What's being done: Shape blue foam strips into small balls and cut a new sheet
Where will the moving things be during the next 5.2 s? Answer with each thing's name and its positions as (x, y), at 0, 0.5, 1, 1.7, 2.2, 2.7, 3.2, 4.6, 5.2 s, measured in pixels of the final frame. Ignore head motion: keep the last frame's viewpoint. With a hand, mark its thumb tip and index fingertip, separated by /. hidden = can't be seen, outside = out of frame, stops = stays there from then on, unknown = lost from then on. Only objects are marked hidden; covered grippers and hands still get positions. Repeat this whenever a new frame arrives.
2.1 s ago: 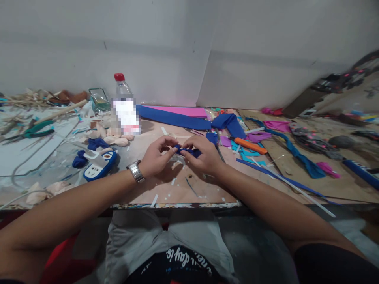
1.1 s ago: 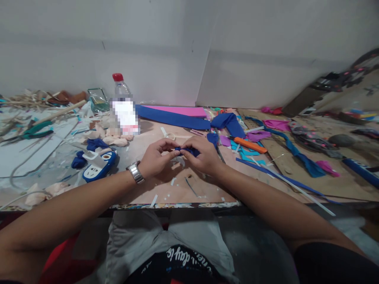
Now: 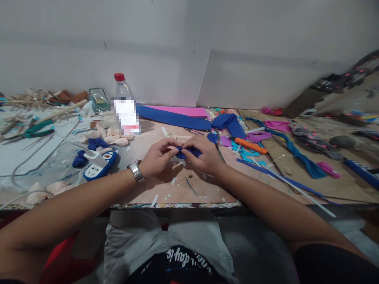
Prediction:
right hand: (182, 151)/(184, 151) (182, 151)/(183, 151) (183, 150)/(183, 150) (183, 151)/(183, 151) (185, 150)/(183, 150) (183, 152)/(182, 150) (183, 151)/(182, 150) (181, 151)/(183, 153) (180, 154)/(173, 153)

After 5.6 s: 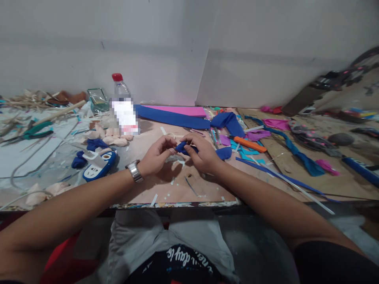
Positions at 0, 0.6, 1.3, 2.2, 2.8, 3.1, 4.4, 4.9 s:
left hand: (177, 149)/(176, 145) (180, 155)/(174, 154) (181, 156)/(174, 151) (179, 154)/(173, 152) (178, 152)/(173, 151) (179, 151)/(176, 150) (181, 151)/(177, 150) (177, 150)/(176, 152)
right hand: (184, 146)/(180, 143) (182, 149)/(179, 147) (183, 150)/(180, 148) (182, 150)/(181, 148) (184, 147)/(182, 145) (184, 146)/(182, 144) (179, 154)/(185, 147) (179, 154)/(183, 149)

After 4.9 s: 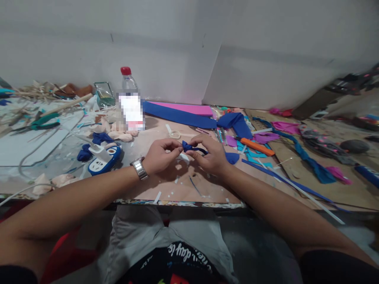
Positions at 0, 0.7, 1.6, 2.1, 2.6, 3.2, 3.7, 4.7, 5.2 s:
right hand: (186, 153)/(190, 147) (184, 154)/(189, 149) (191, 145)/(191, 142) (190, 146)/(189, 145) (189, 150)/(187, 150) (191, 148)/(190, 144) (190, 148)/(190, 142) (190, 149)/(188, 144) (193, 149)/(189, 145)

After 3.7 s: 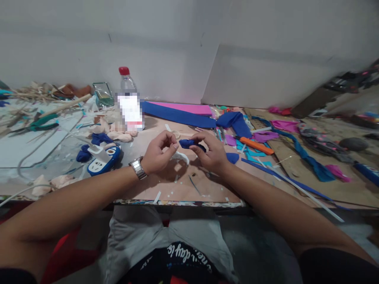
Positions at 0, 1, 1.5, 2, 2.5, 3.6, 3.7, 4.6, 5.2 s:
left hand: (180, 144)/(175, 145) (179, 146)/(177, 147) (180, 148)/(179, 146) (185, 153)/(176, 151) (186, 151)/(177, 150) (185, 153)/(176, 151) (185, 152)/(176, 151) (180, 142)/(176, 146) (179, 146)/(177, 149)

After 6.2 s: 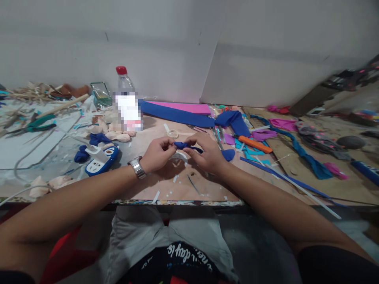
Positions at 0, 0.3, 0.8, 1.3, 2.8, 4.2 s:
left hand: (179, 146)/(175, 150) (182, 146)/(176, 149) (180, 144)/(176, 149) (181, 147)/(179, 148) (183, 147)/(183, 145) (182, 145)/(182, 143)
right hand: (184, 150)/(185, 145) (187, 144)/(186, 143) (188, 142)/(188, 142) (188, 143)/(189, 142) (182, 152)/(184, 148) (183, 150)/(188, 149)

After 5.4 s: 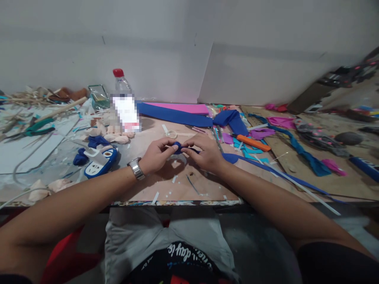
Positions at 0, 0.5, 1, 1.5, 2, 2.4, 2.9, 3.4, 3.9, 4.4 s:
left hand: (180, 146)/(181, 146) (179, 147)/(181, 150) (180, 147)/(183, 152) (183, 150)/(183, 149) (183, 150)/(180, 155) (183, 150)/(181, 158) (177, 144)/(179, 145) stops

